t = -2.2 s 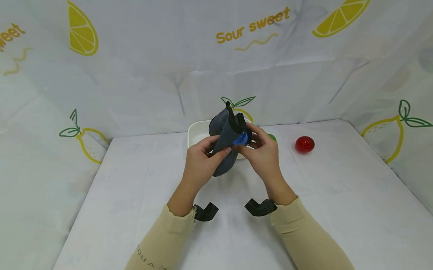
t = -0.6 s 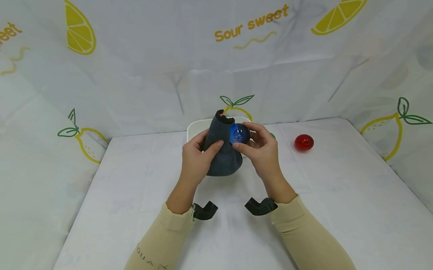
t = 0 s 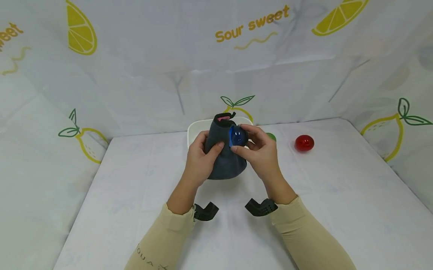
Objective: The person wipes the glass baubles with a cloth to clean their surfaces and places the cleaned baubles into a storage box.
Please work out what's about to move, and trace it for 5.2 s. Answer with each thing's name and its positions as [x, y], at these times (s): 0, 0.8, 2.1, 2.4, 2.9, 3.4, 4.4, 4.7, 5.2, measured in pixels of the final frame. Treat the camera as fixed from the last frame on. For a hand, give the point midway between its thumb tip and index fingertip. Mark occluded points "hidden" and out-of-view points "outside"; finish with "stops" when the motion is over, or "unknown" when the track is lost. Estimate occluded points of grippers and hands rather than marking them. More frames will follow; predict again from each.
dark gray cloth with pink lining: [224, 149] [221, 148] [221, 146] [211, 145] [165, 144] [149, 156] [173, 168] stops
blue glass bauble: [237, 137] [231, 142] [230, 140] [223, 144] [228, 147] [235, 150] [220, 145] [214, 146] [195, 138]
left hand: [226, 138] [218, 136] [223, 139] [210, 136] [156, 134] [148, 148] [179, 165] stops
right hand: [242, 136] [241, 141] [242, 136] [235, 141] [237, 141] [242, 142] [227, 142] [221, 145] [220, 141]

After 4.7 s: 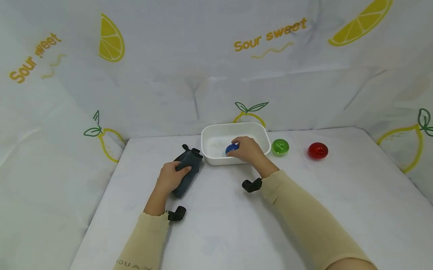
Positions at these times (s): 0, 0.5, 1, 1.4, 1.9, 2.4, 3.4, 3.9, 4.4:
dark gray cloth with pink lining: [187, 170] [188, 170] [187, 170] [187, 169] [187, 170] [187, 170] [185, 170] [182, 163] [226, 156]
blue glass bauble: [232, 150] [217, 141] stops
green glass bauble: [280, 147] [280, 147] [280, 147] [280, 147] [281, 147] [281, 147] [283, 142] [278, 138] [257, 158]
left hand: [193, 166] [193, 167] [193, 167] [192, 166] [193, 167] [193, 167] [188, 165] [180, 152] [225, 147]
right hand: [234, 149] [233, 145] [255, 136] [287, 134] [287, 144] [286, 148] [287, 142] [277, 138] [255, 157]

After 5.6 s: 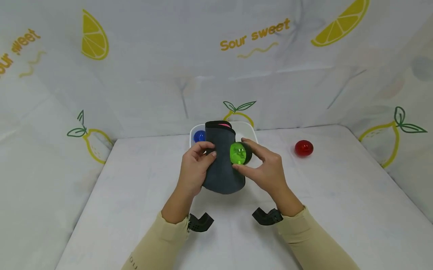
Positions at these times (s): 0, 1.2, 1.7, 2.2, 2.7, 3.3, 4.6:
dark gray cloth with pink lining: [222, 158] [222, 154] [232, 153] [230, 153] [225, 157] [223, 156] [223, 153]
green glass bauble: [240, 154] [231, 161] [245, 151] [241, 155] [239, 155] stops
left hand: [220, 150] [220, 147] [234, 153] [230, 151] [225, 156] stops
right hand: [243, 154] [236, 162] [248, 153] [244, 157] [242, 158] [239, 161] [239, 161]

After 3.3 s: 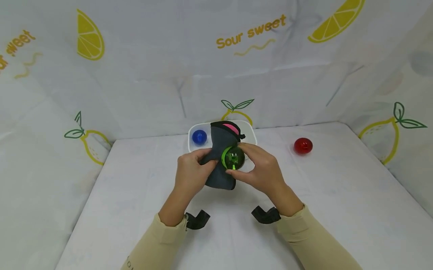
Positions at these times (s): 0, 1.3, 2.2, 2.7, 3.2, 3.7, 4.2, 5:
dark gray cloth with pink lining: [221, 154] [221, 151] [222, 152] [221, 152] [223, 149] [225, 145] [220, 141] [218, 139]
green glass bauble: [233, 158] [234, 156] [237, 154] [236, 153] [236, 154] [238, 152] [237, 135] [232, 143]
left hand: [220, 156] [220, 154] [222, 155] [222, 155] [223, 152] [225, 147] [220, 145] [217, 142]
right hand: [237, 160] [237, 159] [241, 157] [239, 156] [240, 155] [242, 153] [239, 138] [235, 146]

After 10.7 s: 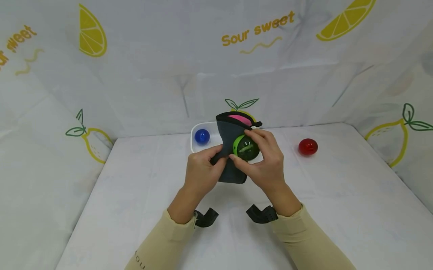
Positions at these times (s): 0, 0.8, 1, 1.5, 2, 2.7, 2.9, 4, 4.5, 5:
dark gray cloth with pink lining: [229, 146] [228, 145] [226, 143] [223, 140] [228, 142] [228, 143] [228, 143] [230, 145] [225, 140] [222, 138]
green glass bauble: [246, 147] [246, 143] [243, 141] [239, 145] [247, 140] [246, 142] [245, 143] [249, 141] [241, 146] [233, 152]
left hand: [231, 151] [229, 148] [227, 146] [223, 144] [229, 147] [229, 148] [229, 149] [232, 149] [224, 143] [219, 141]
right hand: [244, 143] [246, 141] [244, 141] [243, 144] [248, 139] [249, 140] [249, 141] [251, 137] [242, 144] [234, 151]

